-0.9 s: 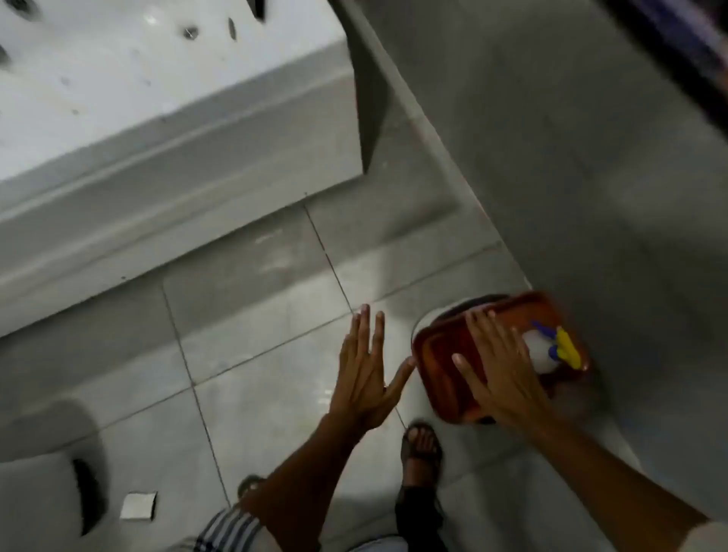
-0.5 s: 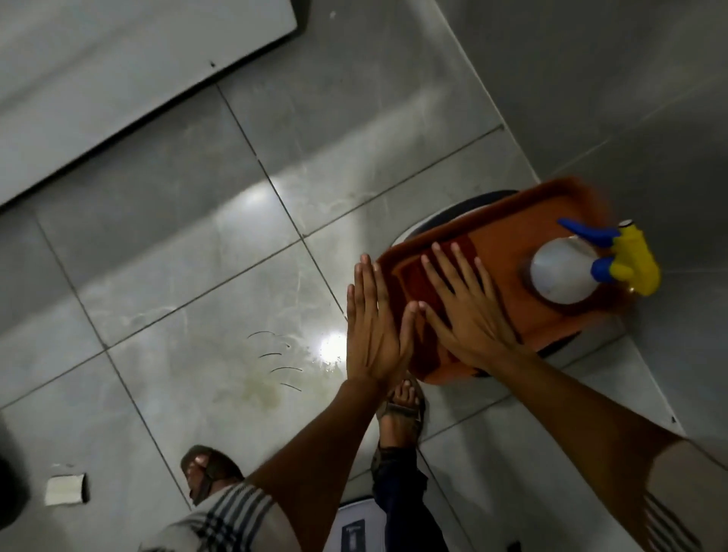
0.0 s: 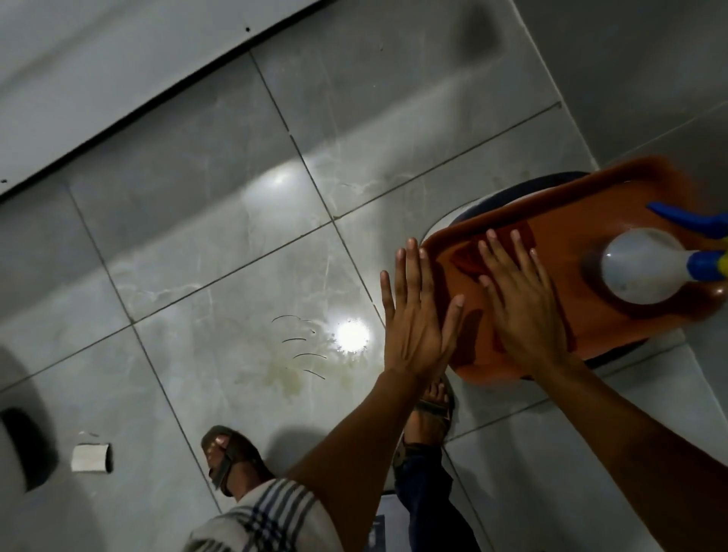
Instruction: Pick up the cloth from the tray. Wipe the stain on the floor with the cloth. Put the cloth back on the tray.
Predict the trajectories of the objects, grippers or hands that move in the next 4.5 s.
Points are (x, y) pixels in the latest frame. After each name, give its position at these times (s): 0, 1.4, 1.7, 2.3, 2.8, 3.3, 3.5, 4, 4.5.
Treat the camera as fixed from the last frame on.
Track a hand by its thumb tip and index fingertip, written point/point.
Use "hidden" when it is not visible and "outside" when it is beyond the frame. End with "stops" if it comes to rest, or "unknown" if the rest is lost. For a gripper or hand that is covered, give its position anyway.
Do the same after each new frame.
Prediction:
red cloth: (508, 279) (224, 378) (242, 347) (262, 329) (300, 335) (260, 372) (273, 358) (321, 297) (507, 253)
left hand: (454, 291)/(417, 248) (224, 372)/(207, 352) (221, 371)/(206, 351) (221, 373)/(207, 352) (227, 371)/(208, 353) (226, 377)/(208, 353) (234, 383)/(217, 356) (308, 357)/(285, 311) (446, 306)/(409, 264)
right hand: (486, 277)/(489, 239) (267, 390)/(266, 360) (298, 343)/(306, 315) (314, 319)/(328, 292) (348, 337)/(363, 312) (310, 387)/(299, 366) (333, 366)/(328, 345) (431, 319)/(434, 273) (480, 286)/(502, 237)

